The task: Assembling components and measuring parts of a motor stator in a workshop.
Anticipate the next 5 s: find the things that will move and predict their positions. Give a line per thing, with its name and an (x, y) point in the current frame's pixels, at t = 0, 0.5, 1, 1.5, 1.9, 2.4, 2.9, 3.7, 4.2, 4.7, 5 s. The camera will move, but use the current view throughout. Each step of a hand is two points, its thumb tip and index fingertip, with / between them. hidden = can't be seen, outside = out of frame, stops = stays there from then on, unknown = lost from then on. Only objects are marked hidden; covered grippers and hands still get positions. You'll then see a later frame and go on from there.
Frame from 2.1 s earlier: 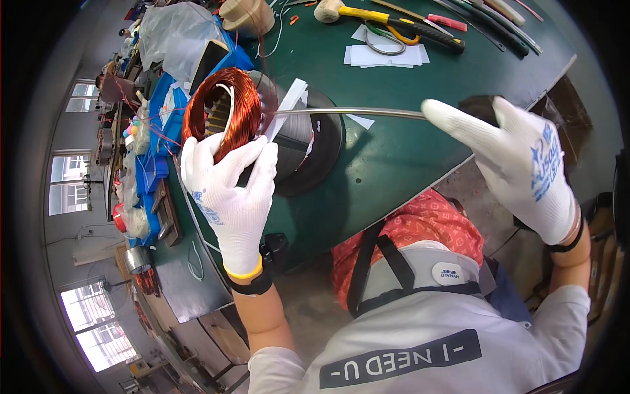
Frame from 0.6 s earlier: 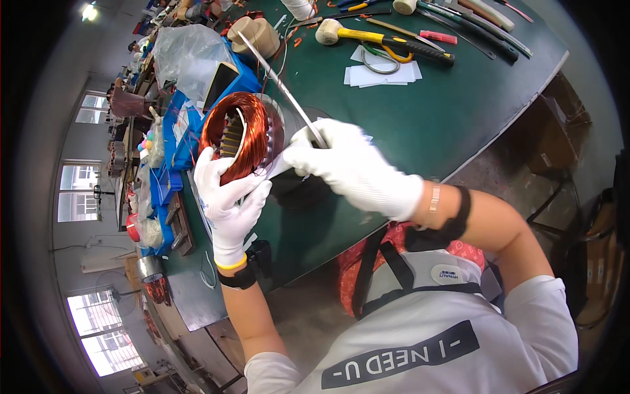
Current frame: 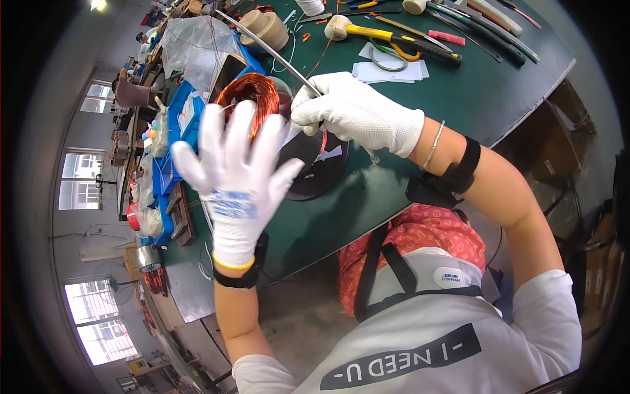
motor stator with copper windings: (268, 123) (262, 127) (258, 130) (260, 123) (262, 118) (253, 131) (258, 132) (262, 128) (257, 131) (257, 129) (258, 125)
long metal rod tool: (303, 81) (301, 81) (340, 97) (383, 119) (378, 125) (388, 128) (338, 99) (336, 104) (329, 108) (376, 109) (404, 112)
bunch of white insulation paper strips: (291, 131) (284, 138) (298, 132) (303, 113) (318, 110) (297, 123) (305, 136) (294, 137) (294, 142) (304, 125) (304, 110)
left hand: (292, 163)/(272, 132) (279, 175)/(262, 153) (275, 170)/(267, 158) (283, 158)/(272, 146) (294, 158)/(286, 144) (277, 162)/(269, 149) (276, 176)/(270, 164) (121, 261)/(111, 245) (274, 186)/(264, 162) (277, 174)/(272, 154) (284, 166)/(277, 143)
right hand: (294, 119)/(300, 124) (299, 120)/(303, 127) (442, 110)/(428, 85) (464, 147)/(391, 110) (409, 139)/(383, 123) (421, 143)/(407, 121) (320, 124)/(324, 135) (311, 124)/(313, 134) (305, 133)/(310, 146) (503, 131)/(505, 95) (486, 135)/(436, 105)

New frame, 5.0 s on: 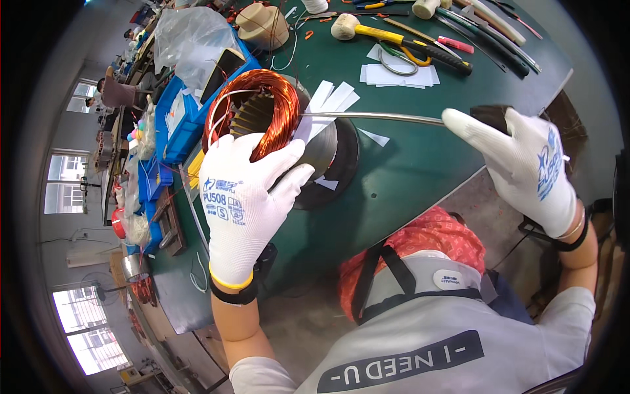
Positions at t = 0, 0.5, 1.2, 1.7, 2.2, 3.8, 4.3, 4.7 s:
motor stator with copper windings: (272, 124) (265, 128) (270, 126) (279, 126) (290, 126) (289, 116) (295, 115) (286, 132)
long metal rod tool: (428, 120) (402, 127) (438, 137) (321, 98) (344, 75) (401, 121) (396, 128) (388, 124)
bunch of white insulation paper strips: (322, 110) (320, 112) (316, 121) (296, 154) (310, 131) (339, 108) (341, 115) (311, 141)
left hand: (297, 172)/(291, 146) (307, 169)/(298, 148) (297, 171)/(294, 157) (275, 185)/(272, 171) (300, 166)/(285, 143) (314, 157)/(314, 135) (305, 167)/(308, 151) (275, 180)/(276, 166)
right hand: (505, 148)/(463, 116) (460, 135)/(416, 119) (450, 155)/(433, 125) (304, 147)/(304, 135) (329, 113)/(329, 116) (433, 128)/(411, 112) (422, 140)/(402, 126) (399, 176)/(393, 124)

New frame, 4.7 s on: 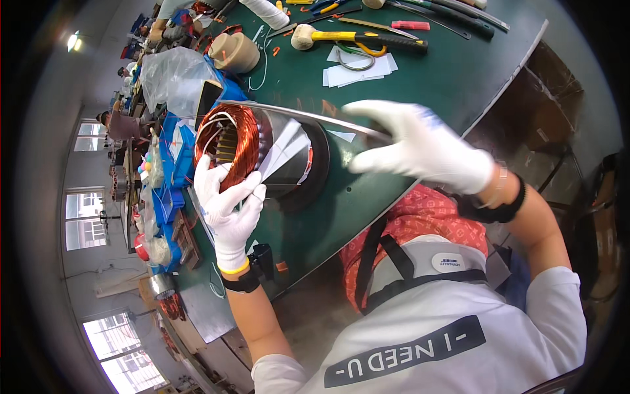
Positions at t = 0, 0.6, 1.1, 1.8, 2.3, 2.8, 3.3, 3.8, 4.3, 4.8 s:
long metal rod tool: (340, 122) (282, 117) (408, 66) (300, 101) (302, 85) (326, 133) (335, 127) (397, 57) (256, 103) (251, 120)
bunch of white insulation paper strips: (282, 150) (273, 176) (387, 114) (272, 147) (265, 137) (266, 135) (270, 134) (273, 133) (273, 116) (272, 99)
left hand: (258, 189)/(255, 177) (253, 202)/(246, 189) (354, 212)/(362, 179) (276, 195)/(238, 163) (260, 185)/(255, 169) (268, 177)/(261, 163) (271, 185)/(267, 171) (262, 186)/(259, 169) (275, 164)/(266, 150) (275, 165)/(264, 157)
right hand: (354, 167)/(350, 120) (286, 158)/(288, 160) (407, 115)/(408, 105) (282, 121)/(288, 140) (329, 102)/(315, 88) (418, 125)/(347, 117) (367, 125)/(343, 120) (394, 88)/(386, 80) (269, 128)/(270, 123) (254, 159)/(263, 156)

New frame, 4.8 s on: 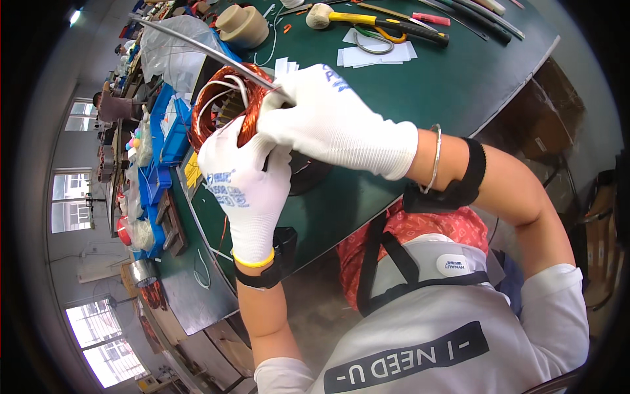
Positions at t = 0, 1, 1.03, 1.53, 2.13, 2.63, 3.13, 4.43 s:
motor stator with copper windings: (251, 116) (247, 128) (245, 127) (249, 126) (255, 123) (252, 123) (248, 120) (253, 124)
long metal rod tool: (264, 84) (282, 104) (280, 108) (293, 102) (289, 72) (413, 106) (367, 100) (384, 70)
bunch of white insulation paper strips: (285, 69) (268, 138) (266, 140) (270, 150) (279, 128) (290, 109) (294, 97) hidden
single white insulation paper strip: hidden (277, 162) (277, 162) (280, 166) (329, 183) stops
left hand: (280, 141)/(270, 131) (251, 181)/(245, 167) (250, 182)/(245, 168) (253, 180)/(250, 169) (275, 161)/(262, 139) (280, 156)/(271, 142) (287, 149)/(276, 135) (306, 210)/(288, 195)
right hand: (262, 127)/(271, 127) (281, 149)/(283, 115) (280, 163)/(281, 101) (290, 139)/(296, 133) (291, 110)/(297, 113) (473, 112)/(428, 88) (430, 100)/(375, 83) (479, 33)/(466, 19)

